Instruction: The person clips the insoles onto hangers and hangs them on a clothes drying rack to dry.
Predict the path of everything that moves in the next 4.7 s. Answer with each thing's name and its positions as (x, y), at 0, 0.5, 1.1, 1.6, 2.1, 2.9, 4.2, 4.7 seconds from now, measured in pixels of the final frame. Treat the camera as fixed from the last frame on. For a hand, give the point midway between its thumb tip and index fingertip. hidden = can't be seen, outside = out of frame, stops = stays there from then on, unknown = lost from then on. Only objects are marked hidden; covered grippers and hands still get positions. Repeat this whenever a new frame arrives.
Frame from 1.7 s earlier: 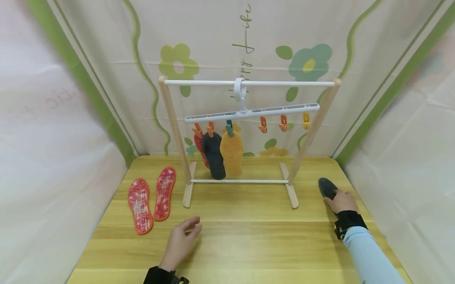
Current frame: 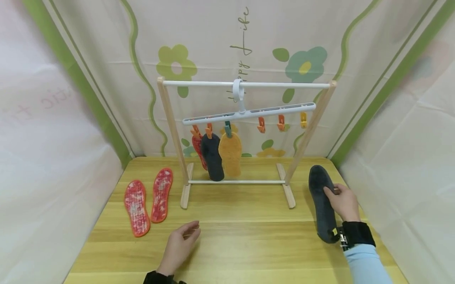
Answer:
dark gray insole: (323, 204) (310, 199) (296, 202) (289, 204) (285, 200) (277, 188) (261, 175) (257, 174)
left hand: (198, 229) (203, 213) (222, 171) (246, 140) (258, 122) (263, 121) (258, 127) (259, 128)
right hand: (331, 189) (320, 187) (304, 193) (297, 195) (293, 192) (283, 181) (267, 170) (264, 168)

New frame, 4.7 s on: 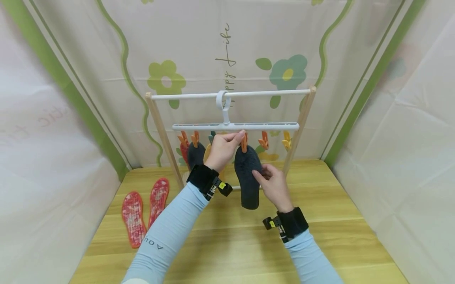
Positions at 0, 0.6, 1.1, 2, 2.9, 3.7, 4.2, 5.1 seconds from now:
dark gray insole: (248, 177) (246, 170) (243, 165) (247, 164) (248, 164) (247, 160) stops
left hand: (245, 132) (244, 133) (242, 132) (243, 131) (238, 134) (212, 155) (186, 176) (139, 204)
right hand: (254, 171) (251, 166) (248, 164) (250, 165) (258, 170) (272, 180) (277, 190) (282, 206)

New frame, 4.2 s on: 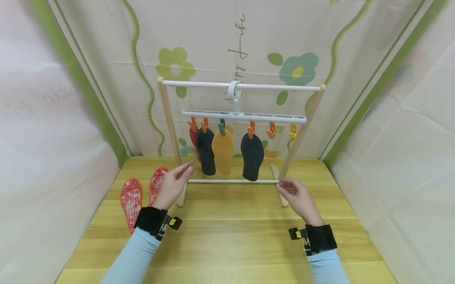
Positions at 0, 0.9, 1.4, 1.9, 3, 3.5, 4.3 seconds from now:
red patterned insole: (132, 204) (132, 204) (135, 203) (135, 203) hidden (149, 172) (216, 181)
left hand: (190, 166) (141, 192) (124, 195) (123, 193) unknown
right hand: (280, 186) (283, 202) (280, 209) (278, 211) (284, 158) (274, 132) (268, 122)

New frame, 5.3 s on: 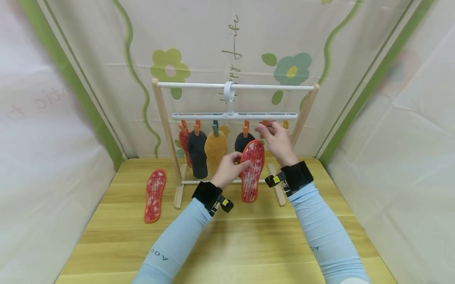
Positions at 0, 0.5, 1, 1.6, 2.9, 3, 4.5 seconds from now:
red patterned insole: (252, 170) (253, 170) (255, 167) (256, 163) (258, 156) stops
left hand: (250, 161) (252, 160) (253, 156) (256, 152) (251, 157) (251, 157) (203, 168)
right hand: (259, 125) (259, 125) (260, 124) (260, 123) (259, 123) (259, 123) (271, 146)

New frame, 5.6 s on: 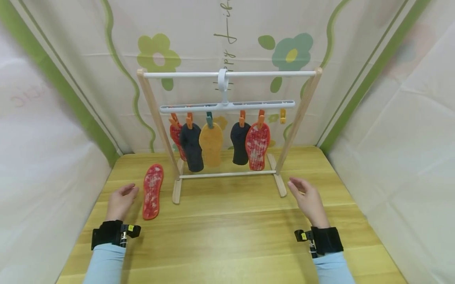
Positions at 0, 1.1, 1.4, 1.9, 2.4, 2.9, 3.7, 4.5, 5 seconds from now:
red patterned insole: (152, 191) (152, 190) (151, 190) (148, 187) (153, 185) (182, 190) (233, 179) (262, 160) (271, 163)
left hand: (133, 186) (144, 181) (143, 181) (138, 176) (143, 172) (174, 180) (227, 170) (255, 152) (266, 154)
right hand: (291, 182) (276, 210) (273, 210) (283, 195) (296, 157) (294, 120) (279, 111) (277, 115) (276, 116)

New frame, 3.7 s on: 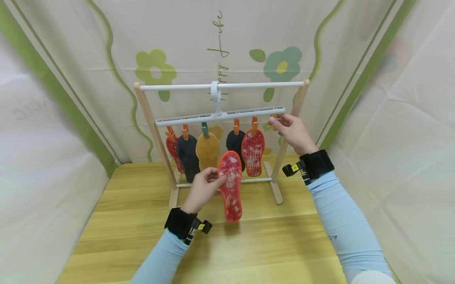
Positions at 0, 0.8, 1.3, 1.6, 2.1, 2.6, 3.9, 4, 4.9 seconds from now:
red patterned insole: (230, 185) (255, 166) (265, 167) (268, 167) (271, 166) (271, 167) (273, 163) (273, 161) (274, 156)
left hand: (225, 177) (251, 158) (262, 158) (265, 159) (268, 157) (268, 157) (270, 150) (270, 151) (257, 159)

